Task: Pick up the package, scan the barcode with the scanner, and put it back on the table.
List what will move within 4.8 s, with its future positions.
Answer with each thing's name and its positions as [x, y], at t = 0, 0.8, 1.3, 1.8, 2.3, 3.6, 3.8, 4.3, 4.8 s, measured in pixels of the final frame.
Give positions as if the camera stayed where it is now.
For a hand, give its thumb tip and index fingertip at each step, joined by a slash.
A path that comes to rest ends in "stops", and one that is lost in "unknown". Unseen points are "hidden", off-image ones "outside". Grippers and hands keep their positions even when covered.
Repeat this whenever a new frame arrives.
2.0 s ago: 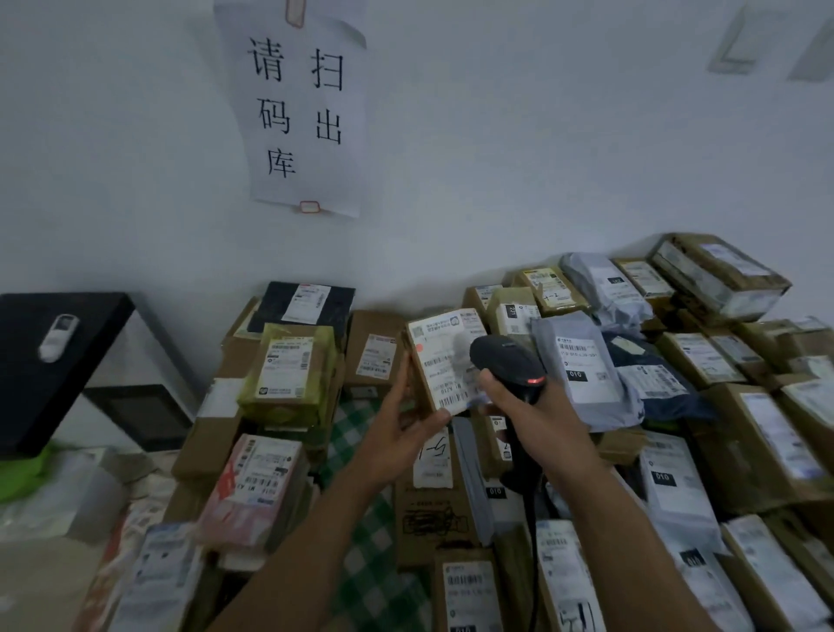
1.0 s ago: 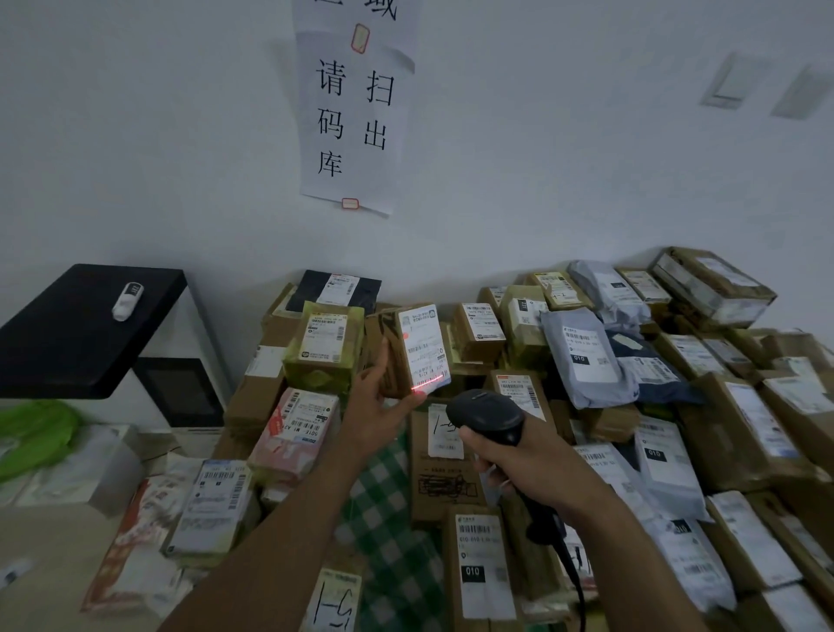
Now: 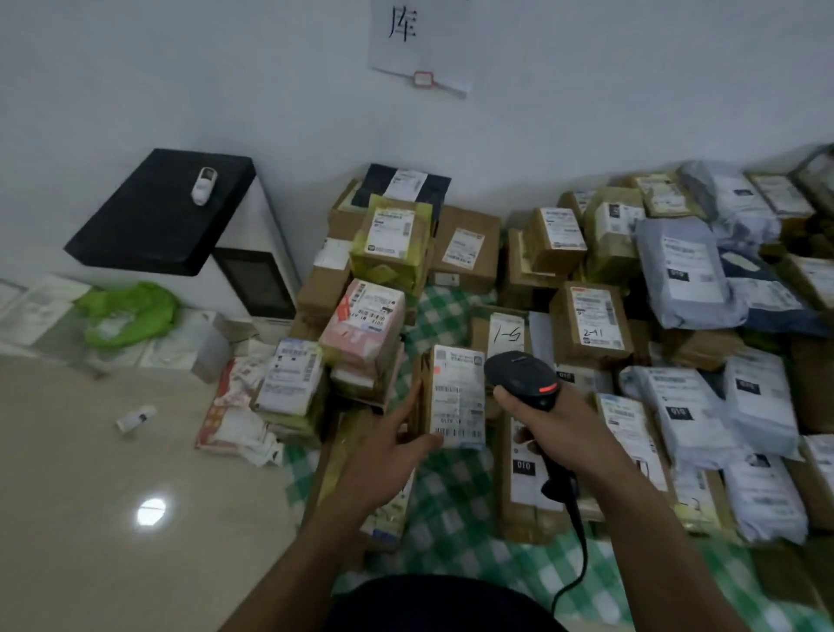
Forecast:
black handheld barcode scanner: [526, 388] [499, 396] [538, 385] [549, 342] [558, 325] [565, 404] [565, 391] [548, 378] [547, 376]
small brown box with full white label: [453, 396] [413, 415] [445, 349] [451, 324] [442, 287] stops
brown box with 010 label: [529, 480] [529, 480] [529, 480] [529, 480] [529, 480] [507, 404] [497, 381] [488, 361] [484, 360]
left hand: [440, 431]/[424, 372] [387, 446]/[399, 416] [440, 366]/[427, 346] [460, 343]/[449, 315] [453, 308]/[451, 291] [495, 423]/[457, 361] [491, 400]/[459, 338] [481, 387]/[464, 336] [476, 381]/[453, 324]
right hand: [495, 387]/[501, 373] [470, 399]/[475, 388] [512, 383]/[516, 370] [523, 340]/[526, 342] [535, 323]/[535, 324] [534, 401]/[545, 386] [533, 389]/[541, 385] [518, 373]/[520, 373] [517, 373]/[519, 368]

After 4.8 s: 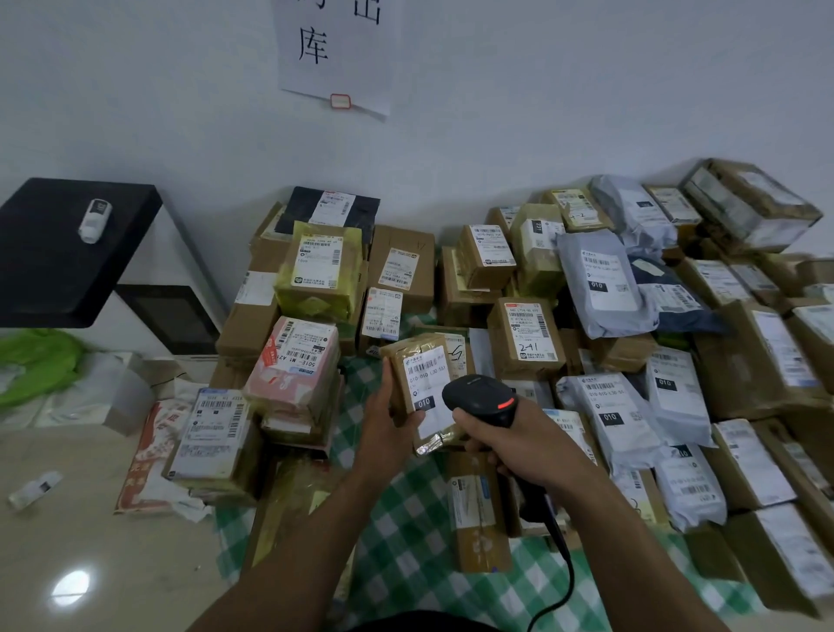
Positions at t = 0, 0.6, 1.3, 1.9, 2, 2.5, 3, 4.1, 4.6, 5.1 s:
black handheld barcode scanner: [486, 408] [486, 405] [498, 409] [544, 476] [548, 478] [560, 475] [579, 473] [570, 528] [557, 444] [532, 397]
brown box with 010 label: [426, 388] [391, 403] [378, 386] [385, 394] [385, 394] [385, 394] [385, 394] [385, 394] hidden hidden
narrow brown box with wraparound label: [477, 510] [477, 510] [477, 510] [483, 510] [484, 510] [502, 527] [501, 529] [446, 461] [416, 420] [389, 376]
left hand: [420, 412]/[392, 355] [374, 418]/[378, 366] [391, 430]/[400, 387] [503, 565]/[484, 523] [508, 561]/[479, 519] [494, 572]/[448, 521] [475, 566]/[431, 523] [430, 504]/[399, 465] [405, 432]/[376, 428] [397, 392]/[354, 383]
right hand: [456, 409]/[458, 402] [459, 402]/[460, 391] [474, 409]/[474, 405] [517, 477]/[520, 483] [522, 481]/[524, 487] [536, 482]/[534, 451] [556, 484]/[551, 444] [550, 562]/[528, 522] [534, 462]/[527, 442] [507, 410]/[507, 388]

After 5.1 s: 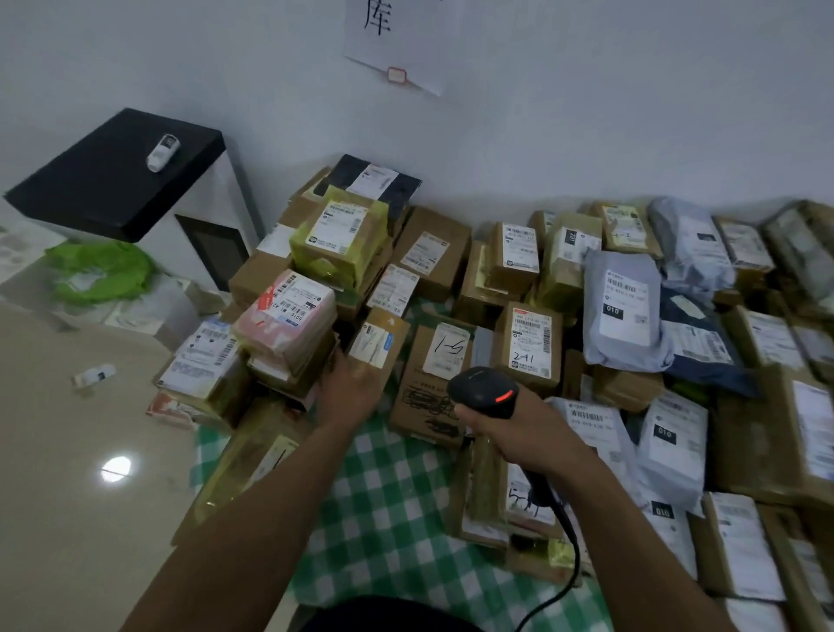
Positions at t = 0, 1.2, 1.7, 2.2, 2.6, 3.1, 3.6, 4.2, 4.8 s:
black handheld barcode scanner: [487, 400] [514, 422] [512, 421] [543, 393] [572, 394] [529, 375] [512, 366] [530, 308] [524, 305]
flat brown box with green stripe and scribbles: [437, 377] [438, 377] [440, 355] [449, 343] [468, 340] [451, 296] [443, 291] [425, 229] [443, 226]
left hand: [377, 366]/[342, 348] [414, 416]/[412, 405] [425, 396]/[393, 367] [425, 419]/[400, 364] [429, 393]/[407, 336] [426, 352]/[399, 289] [419, 347]/[392, 282] [402, 269]/[383, 222] [426, 229]/[433, 216]
right hand: [457, 406]/[466, 386] [483, 415]/[493, 407] [481, 416]/[495, 406] [499, 392]/[525, 368] [517, 413]/[539, 375] [494, 377]/[504, 351] [478, 367]/[483, 353] [503, 304]/[507, 292] [502, 304]/[504, 296]

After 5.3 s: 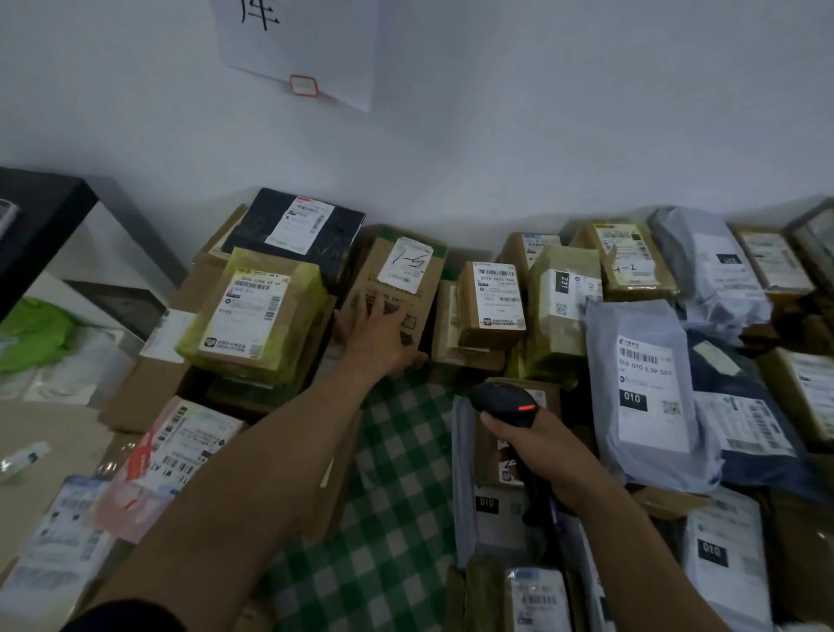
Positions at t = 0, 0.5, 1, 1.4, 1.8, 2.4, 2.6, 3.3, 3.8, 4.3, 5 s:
black handheld barcode scanner: [507, 410] [509, 412] [516, 410] [519, 411] [572, 456] outside outside outside outside outside [444, 600]
flat brown box with green stripe and scribbles: [395, 289] [379, 284] stops
small brown box with barcode label: [493, 304] [493, 304] [496, 303] [481, 307] [451, 352] [470, 574] [414, 535] [373, 515] [327, 556] [298, 611] [340, 440]
left hand: [430, 352]/[405, 302] [409, 343]/[393, 304] [498, 323]/[460, 297] [485, 348]/[448, 288] [453, 406]/[396, 337] [456, 630]/[356, 509] [424, 597]/[325, 483] [378, 580]/[284, 468] [323, 608]/[229, 500] outside/[238, 569] [327, 450]/[287, 393]
right hand: [482, 414]/[482, 402] [481, 412]/[482, 402] [489, 409]/[489, 407] [492, 414]/[491, 413] [535, 452]/[535, 431] outside outside outside outside outside [400, 610]/[414, 569]

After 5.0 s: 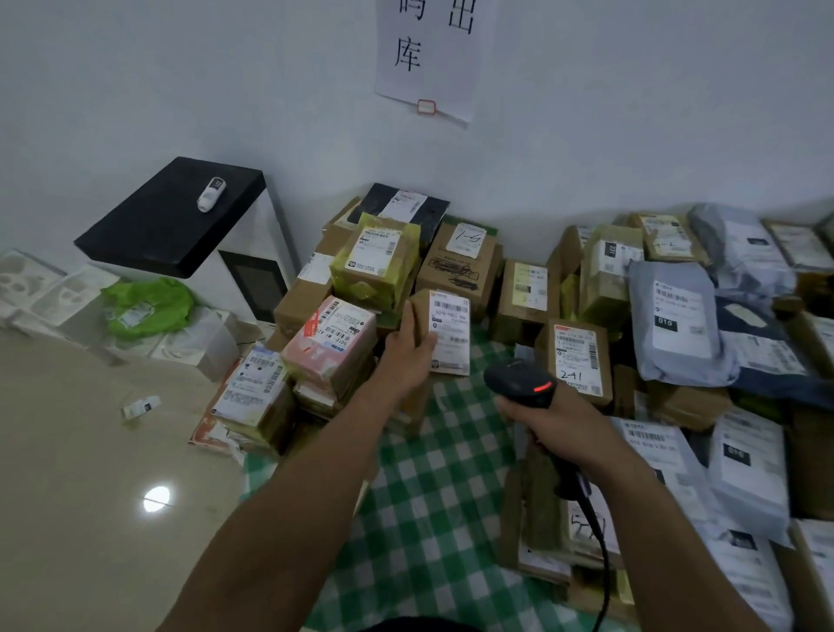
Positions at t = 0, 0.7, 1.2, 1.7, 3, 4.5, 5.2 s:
black handheld barcode scanner: [524, 392] [534, 385] [600, 389] [625, 439] [603, 428] [552, 432] [519, 429]
small brown box with barcode label: [440, 334] [430, 305] stops
brown box marked 2-11: [576, 364] [576, 364] [576, 364] [578, 362] [514, 405] [468, 376] [418, 374]
left hand: [437, 328]/[410, 293] [447, 336]/[438, 309] [491, 345]/[480, 308] [568, 370]/[533, 348] [524, 454]/[458, 370] [470, 388]/[422, 340] [434, 391]/[392, 352]
right hand: [495, 396]/[504, 375] [510, 391]/[513, 371] [573, 390]/[570, 397] [596, 435]/[598, 431] [565, 424]/[580, 406] [518, 440]/[521, 407] [492, 436]/[495, 412]

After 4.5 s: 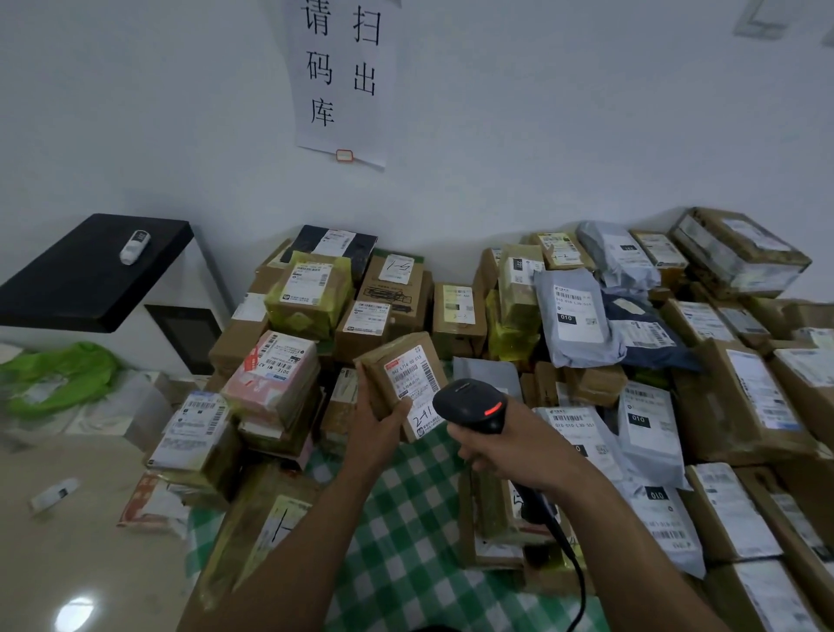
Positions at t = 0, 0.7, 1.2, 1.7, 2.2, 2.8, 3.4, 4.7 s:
black handheld barcode scanner: [476, 413] [451, 419] [469, 410] [507, 399] [517, 389] [521, 381] [521, 355] [523, 387]
brown box marked 2-11: [407, 386] [360, 392] [348, 383] [336, 380] stops
brown box with yellow and white label: [459, 313] [459, 313] [459, 313] [459, 313] [459, 313] [463, 313] [462, 308] [440, 368]
left hand: [409, 396]/[361, 359] [377, 404]/[333, 374] [381, 419]/[366, 383] [452, 347]/[445, 323] [448, 327]/[437, 327] [451, 329]/[438, 321] [460, 317]/[429, 308] [449, 390]/[391, 337]
right hand: [448, 424]/[449, 397] [428, 429]/[429, 409] [447, 419]/[448, 406] [485, 403]/[487, 402] [497, 389]/[497, 391] [502, 383]/[503, 392] [504, 357]/[504, 360] [493, 388]/[500, 375]

